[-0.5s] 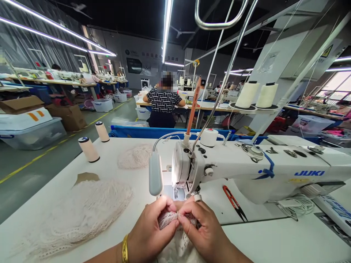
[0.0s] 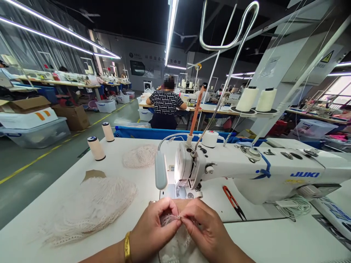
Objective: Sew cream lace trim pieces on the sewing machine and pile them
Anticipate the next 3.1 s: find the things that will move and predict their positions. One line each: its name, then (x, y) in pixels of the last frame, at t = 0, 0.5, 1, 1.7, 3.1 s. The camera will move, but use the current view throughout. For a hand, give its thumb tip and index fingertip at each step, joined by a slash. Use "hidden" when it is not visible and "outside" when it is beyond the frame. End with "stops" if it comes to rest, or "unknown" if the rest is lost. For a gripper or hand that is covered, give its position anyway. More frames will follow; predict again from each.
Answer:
cream lace fabric piece: (178, 237) (178, 247) (178, 251) (179, 234) (181, 225)
left hand: (182, 220)/(176, 220) (184, 231)/(177, 234) (184, 238)/(174, 245) (175, 215)/(178, 214) (175, 208)/(179, 211)
right hand: (185, 217)/(181, 223) (188, 229)/(183, 236) (188, 238)/(182, 243) (186, 216)/(177, 215) (188, 206)/(181, 209)

